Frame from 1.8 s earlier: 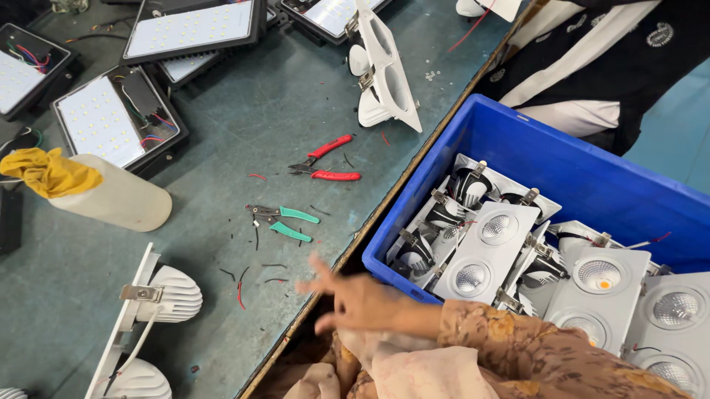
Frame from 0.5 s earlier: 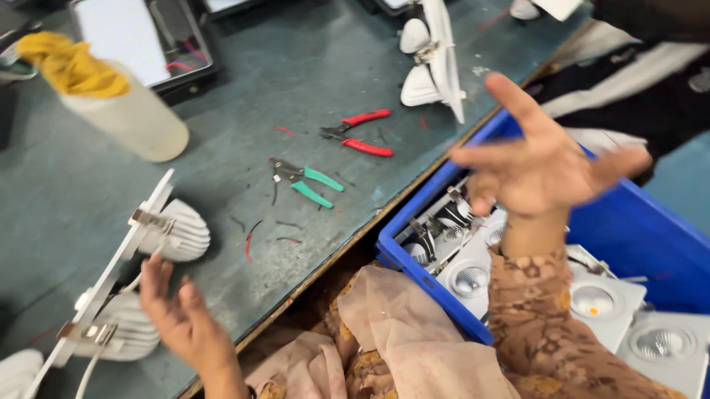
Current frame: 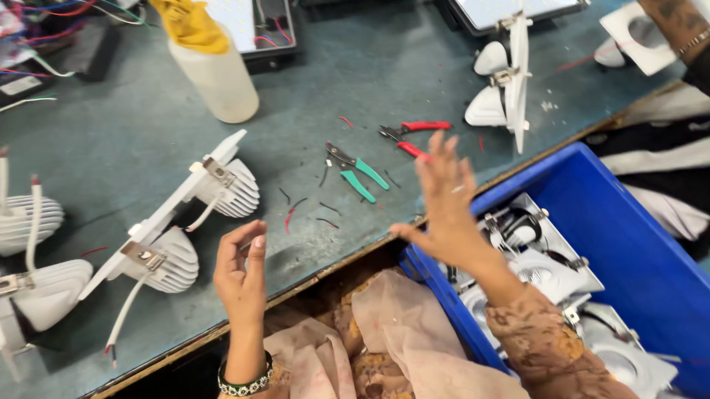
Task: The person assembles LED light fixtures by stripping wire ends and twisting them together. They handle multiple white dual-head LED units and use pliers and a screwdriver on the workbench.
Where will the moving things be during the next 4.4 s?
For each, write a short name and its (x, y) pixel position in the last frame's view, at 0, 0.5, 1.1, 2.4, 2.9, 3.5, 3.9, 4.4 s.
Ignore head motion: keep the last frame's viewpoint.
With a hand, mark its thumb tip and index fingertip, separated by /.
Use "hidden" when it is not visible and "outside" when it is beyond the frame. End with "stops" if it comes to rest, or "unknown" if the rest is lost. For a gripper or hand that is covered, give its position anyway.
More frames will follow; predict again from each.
white dual-head LED fixture with attached wires: (177, 222) (177, 222) (186, 213) (226, 238) (220, 242) (219, 243) (221, 241) (227, 239)
left hand: (259, 239)/(254, 227) (225, 236)/(187, 222) (212, 222)/(201, 210) (318, 260)/(314, 244) (326, 273)/(321, 270) (321, 290)/(320, 288) (315, 296)/(316, 294) (318, 303)/(321, 299)
right hand: (395, 229)/(428, 159) (364, 255)/(380, 199) (362, 258)/(382, 201) (329, 240)/(329, 236) (339, 267)/(340, 264) (351, 274)/(349, 259) (332, 292)/(334, 285) (343, 297)/(342, 307)

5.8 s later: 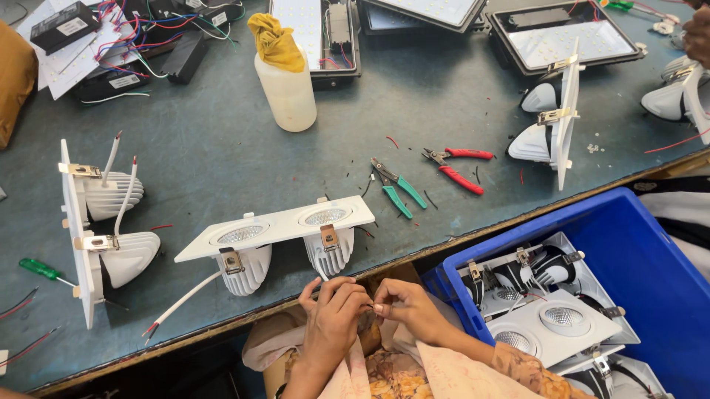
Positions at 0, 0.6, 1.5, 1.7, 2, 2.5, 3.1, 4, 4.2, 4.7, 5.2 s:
left hand: (365, 306)/(366, 303) (355, 298)/(355, 297) (357, 302)/(358, 298) (364, 298)/(364, 292) (366, 304)/(365, 299) (351, 299)/(352, 296) (358, 298)/(355, 298) (369, 300)/(375, 300) (373, 304)/(374, 303) (369, 305)/(363, 301) (371, 302)/(367, 300)
right hand: (376, 310)/(381, 309) (392, 285)/(390, 325) (370, 305)/(377, 300) (379, 290)/(379, 296) (378, 297)/(380, 309) (379, 296)/(385, 284) (367, 299)/(368, 294) (396, 298)/(388, 302) (397, 313)/(394, 320) (378, 301)/(376, 300) (379, 304)/(384, 301)

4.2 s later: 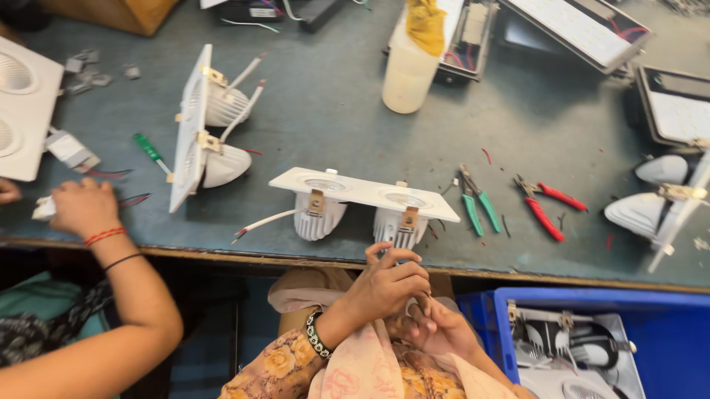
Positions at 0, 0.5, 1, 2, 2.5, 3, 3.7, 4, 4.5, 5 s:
right hand: (438, 308)/(432, 313) (426, 289)/(428, 286) (427, 291)/(434, 291) (441, 299)/(441, 316) (428, 294)/(437, 291) (430, 298)/(435, 296) (430, 294)/(424, 301) (441, 286)/(429, 303) (430, 294)/(423, 284) (423, 298)/(425, 290)

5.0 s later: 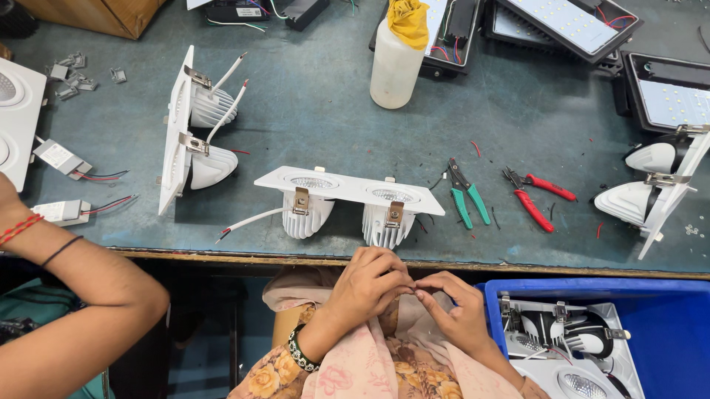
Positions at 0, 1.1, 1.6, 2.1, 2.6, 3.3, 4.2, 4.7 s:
right hand: (418, 294)/(420, 286) (423, 290)/(424, 289) (428, 291)/(417, 301) (416, 292)/(421, 289) (416, 293)/(420, 288) (417, 293)/(419, 288) (417, 291)/(417, 290) (426, 295)/(417, 302)

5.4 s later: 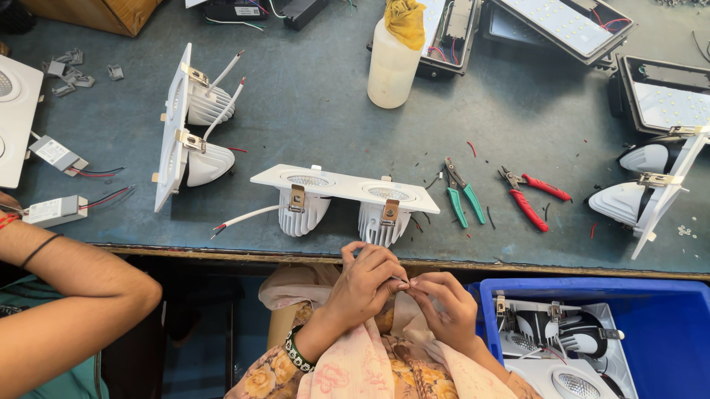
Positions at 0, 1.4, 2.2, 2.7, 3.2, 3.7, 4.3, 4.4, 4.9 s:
right hand: (411, 291)/(417, 281) (417, 287)/(411, 292) (408, 295)/(416, 282) (409, 286)/(414, 283) (406, 281)/(403, 284) (418, 288)/(414, 306) (406, 292)/(412, 286) (406, 288)/(414, 284) (409, 283)/(399, 287)

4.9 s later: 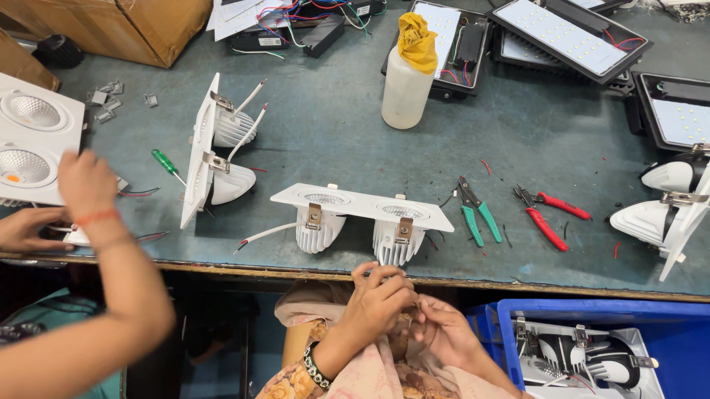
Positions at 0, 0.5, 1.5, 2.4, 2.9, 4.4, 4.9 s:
right hand: (424, 301)/(414, 304) (420, 300)/(422, 314) (424, 298)/(425, 294) (430, 306)/(434, 300) (431, 308)/(425, 310) (432, 307)/(435, 302) (429, 316)/(419, 317)

